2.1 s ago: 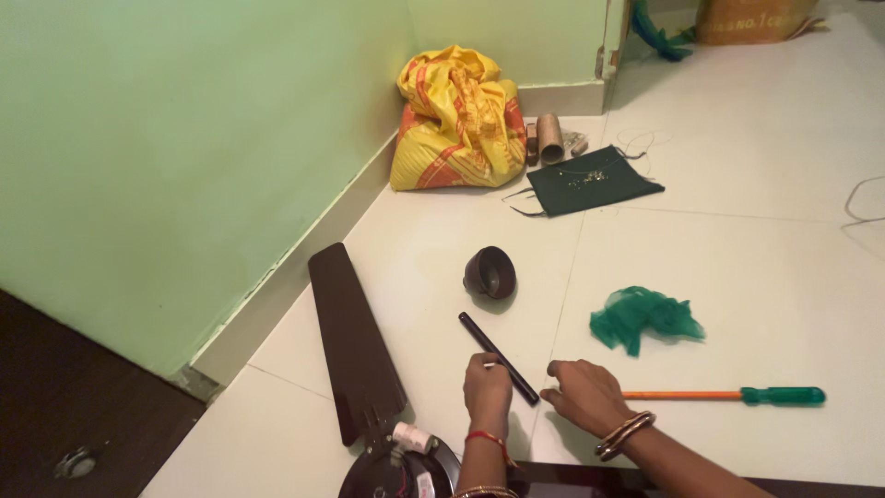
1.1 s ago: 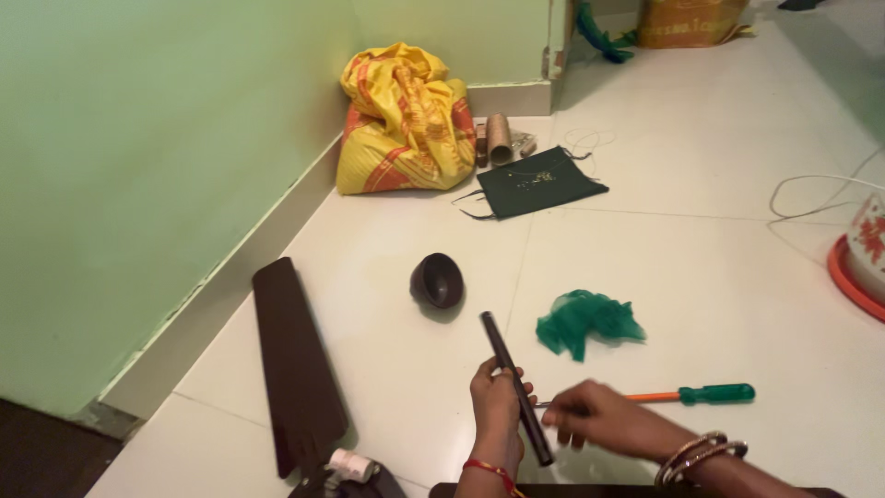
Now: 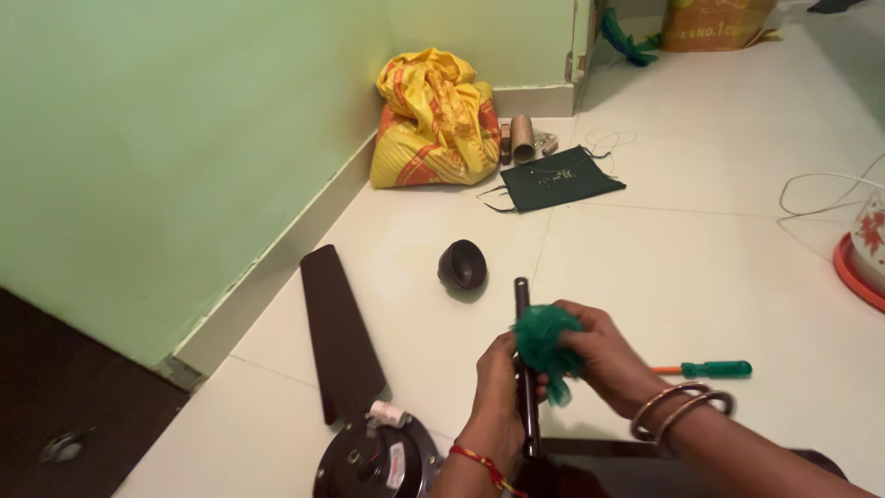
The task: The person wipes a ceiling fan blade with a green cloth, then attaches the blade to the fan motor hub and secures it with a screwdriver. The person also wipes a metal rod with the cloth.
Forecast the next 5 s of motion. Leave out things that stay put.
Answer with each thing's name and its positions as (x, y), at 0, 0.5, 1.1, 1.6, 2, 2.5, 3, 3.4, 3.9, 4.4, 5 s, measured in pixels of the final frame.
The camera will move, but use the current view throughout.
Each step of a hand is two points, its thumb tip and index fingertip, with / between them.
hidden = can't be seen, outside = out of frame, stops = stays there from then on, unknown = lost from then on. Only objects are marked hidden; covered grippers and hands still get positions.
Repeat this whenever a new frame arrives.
dark metal rod: (527, 369) (476, 388) (512, 391) (432, 422) (496, 494) outside outside outside (483, 490) outside outside
green cloth: (548, 343) (471, 353) (503, 291) (411, 431) (532, 452) outside (585, 476) outside outside outside outside
left hand: (512, 338)/(529, 334) (454, 357)/(476, 333) (502, 433)/(503, 397) (395, 463)/(470, 486) outside outside outside outside outside outside outside
right hand: (553, 341)/(536, 329) (476, 386)/(450, 346) (507, 325)/(477, 272) (410, 455)/(390, 443) (511, 438)/(488, 383) outside (588, 425)/(547, 426) outside outside outside outside

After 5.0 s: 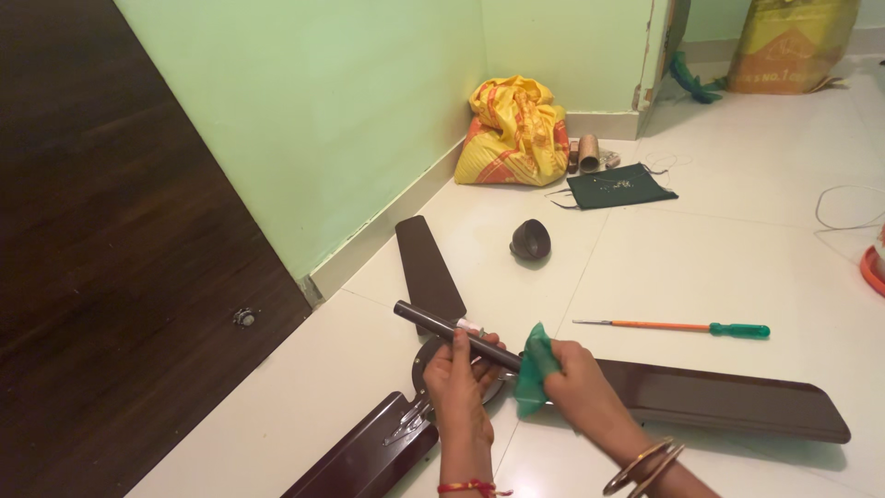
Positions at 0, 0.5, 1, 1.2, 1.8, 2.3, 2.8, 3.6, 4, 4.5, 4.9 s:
dark metal rod: (473, 343) (493, 358) (429, 360) (434, 361) (591, 364) (580, 346) (543, 322) (544, 351) (566, 341) (580, 344) (578, 340)
green cloth: (536, 367) (577, 336) (566, 367) (608, 313) (614, 290) (594, 309) (557, 343) (535, 387) (570, 313) (602, 330) (584, 311)
left hand: (459, 330)/(478, 335) (463, 337)/(486, 336) (400, 361)/(420, 347) (406, 358)/(426, 348) (597, 371)/(586, 346) (574, 367)/(584, 384) (524, 353)/(550, 380) (507, 348)/(535, 387) (543, 348)/(563, 389) (553, 355)/(579, 394) (558, 357)/(583, 390)
right hand: (546, 365)/(540, 361) (590, 342)/(582, 342) (572, 361)/(564, 354) (622, 318)/(613, 309) (613, 277)/(585, 274) (580, 303)/(576, 288) (568, 353)/(561, 325) (533, 386)/(524, 361) (567, 325)/(544, 284) (615, 327)/(596, 300) (598, 319)/(581, 312)

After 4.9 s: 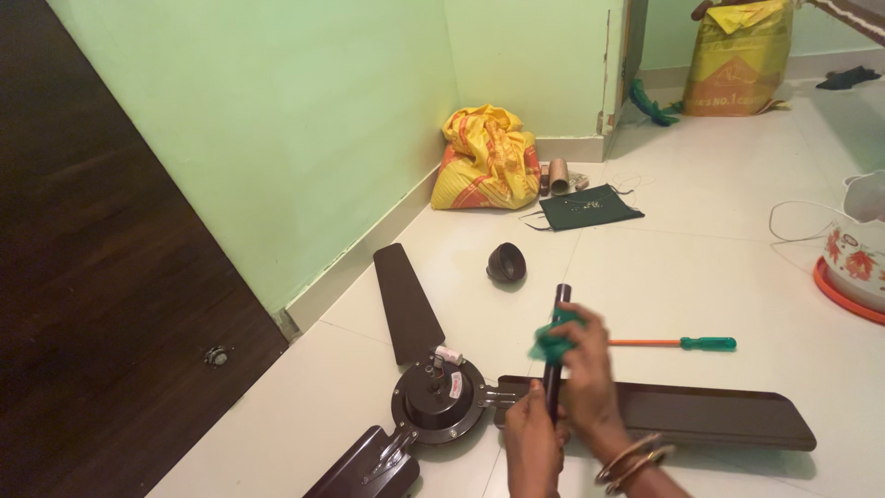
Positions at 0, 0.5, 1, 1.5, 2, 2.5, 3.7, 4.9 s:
dark metal rod: (553, 365) (511, 345) (568, 352) (543, 351) (461, 378) (488, 385) (465, 378) (593, 398)
green cloth: (556, 336) (514, 352) (587, 297) (538, 358) (506, 403) (496, 389) (519, 357) (601, 309)
left hand: (534, 383)/(560, 415) (499, 372)/(527, 385) (543, 371)/(563, 412) (478, 361)/(475, 367) (412, 347)/(425, 348) (459, 349)/(461, 363) (432, 379)/(444, 383) (600, 421)/(593, 409)
right hand: (569, 344)/(554, 338) (503, 367)/(491, 370) (593, 289)/(593, 264) (537, 344)/(520, 347) (514, 399)/(509, 410) (496, 395)/(490, 387) (512, 362)/(503, 357) (595, 305)/(583, 311)

